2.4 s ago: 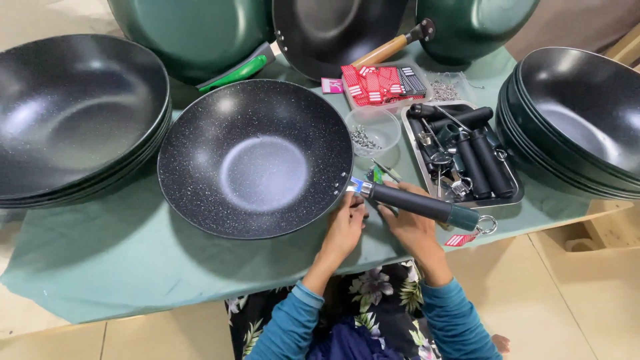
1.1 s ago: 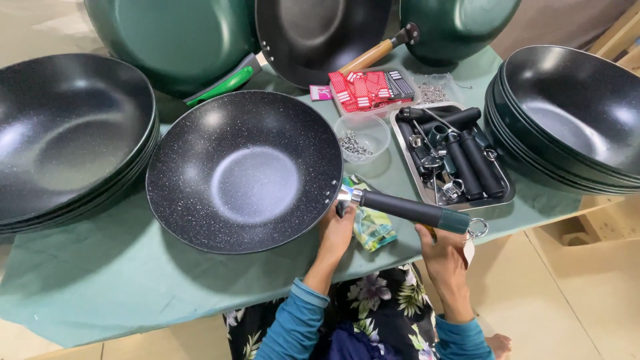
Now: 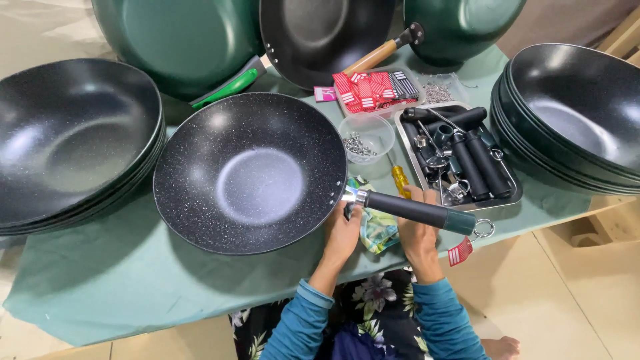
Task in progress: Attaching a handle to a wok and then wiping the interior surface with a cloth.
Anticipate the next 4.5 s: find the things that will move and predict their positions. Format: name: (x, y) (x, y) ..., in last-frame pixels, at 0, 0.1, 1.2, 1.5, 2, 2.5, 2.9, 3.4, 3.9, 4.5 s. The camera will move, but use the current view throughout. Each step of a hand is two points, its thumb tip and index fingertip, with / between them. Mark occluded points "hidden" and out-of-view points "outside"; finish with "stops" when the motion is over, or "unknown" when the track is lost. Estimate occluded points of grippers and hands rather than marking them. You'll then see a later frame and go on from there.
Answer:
green patterned cloth: (376, 224) (376, 224) (376, 224) (379, 238) (484, 226) (360, 194) (431, 216) (364, 191) (368, 192) (444, 223)
left hand: (357, 204)/(350, 200) (357, 204)/(351, 200) (360, 204)/(355, 204) (373, 216)/(374, 211) (363, 210)/(367, 191) (360, 210)/(362, 202) (360, 205)/(365, 194) (359, 203)/(360, 194) (349, 202)/(356, 187) (354, 201)/(357, 194)
right hand: (401, 199)/(406, 189) (402, 196)/(406, 190) (383, 212)/(382, 207) (372, 238)/(380, 215) (482, 259)/(496, 200) (366, 209)/(354, 179) (430, 228)/(422, 195) (372, 206)/(350, 191) (378, 209)/(356, 184) (434, 231)/(416, 194)

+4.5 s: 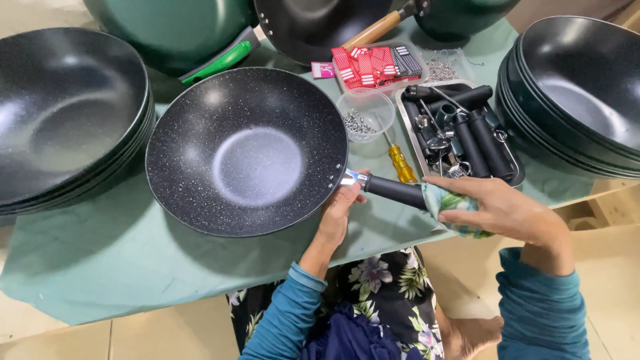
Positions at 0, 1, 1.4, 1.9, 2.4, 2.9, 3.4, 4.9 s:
green patterned cloth: (452, 209) (419, 188) (373, 177) (446, 205) (377, 178) (431, 190) (367, 170) (444, 204)
right hand: (441, 217)/(423, 178) (419, 203)/(405, 185) (385, 193)/(367, 175) (435, 213)/(422, 177) (406, 190)/(359, 181) (443, 220)/(416, 187) (373, 184)/(351, 172) (439, 222)/(417, 178)

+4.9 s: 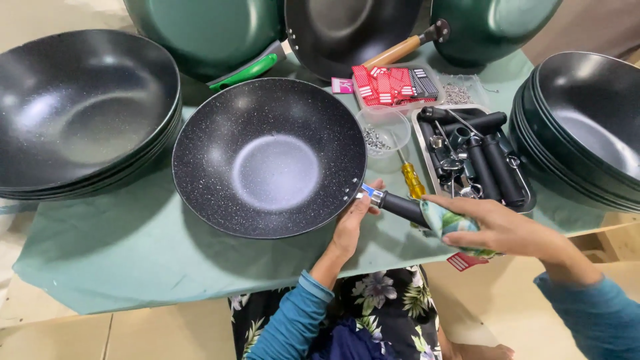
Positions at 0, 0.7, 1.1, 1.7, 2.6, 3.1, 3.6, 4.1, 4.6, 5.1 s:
black speckled wok with handle: (269, 158) (276, 158) (273, 162) (284, 165) (300, 172) (292, 176) (298, 172) (301, 171) (302, 170) (297, 171)
green patterned cloth: (452, 224) (384, 228) (418, 256) (288, 202) (282, 170) (319, 159) (287, 213) (248, 207) (232, 185) (241, 112)
left hand: (367, 196)/(379, 182) (359, 208)/(370, 194) (326, 236)/(345, 221) (223, 273)/(240, 250) (150, 176)/(165, 164) (176, 178)/(185, 169) (192, 180)/(200, 171) (194, 180)/(200, 172) (190, 179)/(201, 172) (186, 180)/(199, 172)
right hand: (447, 241)/(427, 196) (396, 250)/(373, 205) (419, 274)/(378, 228) (289, 206)/(268, 183) (299, 170)/(267, 166) (315, 157)/(300, 151) (287, 208)/(278, 214) (249, 214)/(225, 196) (232, 184)/(217, 166) (253, 113)/(234, 108)

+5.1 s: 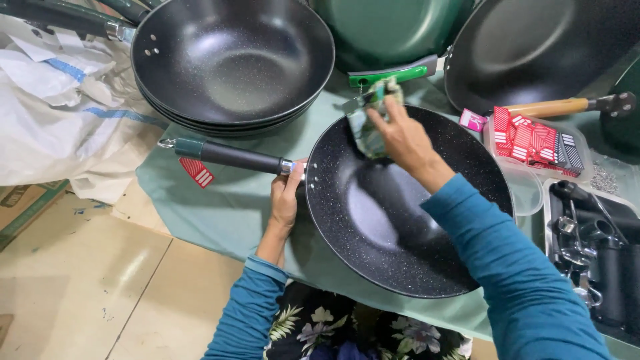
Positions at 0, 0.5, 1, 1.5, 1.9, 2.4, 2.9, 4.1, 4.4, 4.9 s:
green patterned cloth: (374, 118) (391, 170) (366, 167) (372, 202) (357, 238) (351, 199) (410, 250) (373, 248) (451, 265) (448, 172)
left hand: (304, 164)/(314, 160) (307, 165)/(314, 160) (307, 166)/(315, 160) (308, 165)/(315, 159) (308, 166)/(314, 160) (310, 165)/(315, 158) (303, 165)/(315, 159) (387, 269)/(366, 242) (453, 288)/(451, 256) (449, 198)/(458, 164)
right hand: (385, 123)/(370, 111) (400, 177)/(387, 162) (375, 185)/(361, 159) (380, 186)/(363, 193) (359, 231)/(336, 226) (362, 205)/(337, 174) (412, 255)/(392, 249) (523, 205)/(527, 185) (519, 202)/(516, 182) (524, 205)/(517, 184)

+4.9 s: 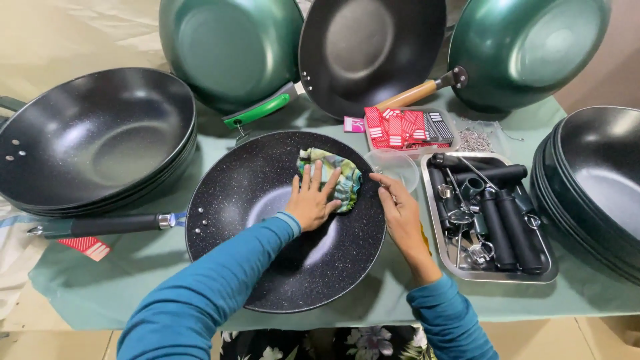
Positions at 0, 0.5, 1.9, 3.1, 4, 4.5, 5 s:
green patterned cloth: (332, 178) (339, 165) (327, 185) (323, 229) (293, 242) (288, 204) (298, 231)
left hand: (340, 200)/(338, 168) (338, 191)/(353, 165) (329, 209)/(334, 176) (319, 263)/(331, 227) (289, 274)/(299, 237) (291, 233)/(294, 197) (300, 263)/(305, 224)
right hand: (383, 189)/(372, 172) (385, 191)/(371, 177) (383, 195)/(365, 186) (382, 193)/(364, 186) (382, 190)/(383, 167) (382, 190)/(377, 168) (382, 190)/(369, 177)

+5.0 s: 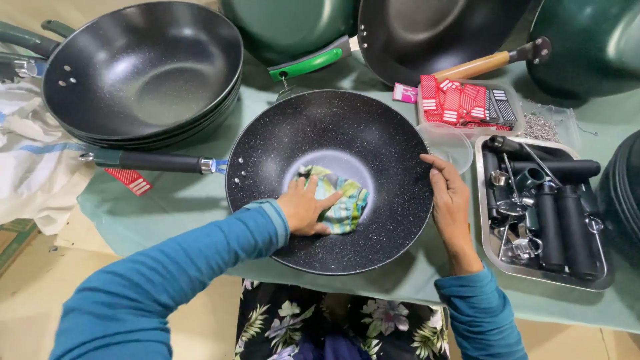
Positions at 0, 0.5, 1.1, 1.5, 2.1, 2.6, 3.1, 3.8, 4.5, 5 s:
green patterned cloth: (333, 200) (343, 141) (272, 190) (294, 161) (258, 202) (376, 223) (337, 219) (366, 161) (367, 133) (321, 163)
left hand: (332, 231)/(341, 193) (355, 172)/(350, 140) (285, 216)/(266, 197) (311, 183)/(304, 154) (284, 225)/(265, 213) (388, 241)/(384, 218) (339, 250)/(332, 230) (379, 188)/(375, 151) (371, 161)/(378, 125) (350, 186)/(332, 158)

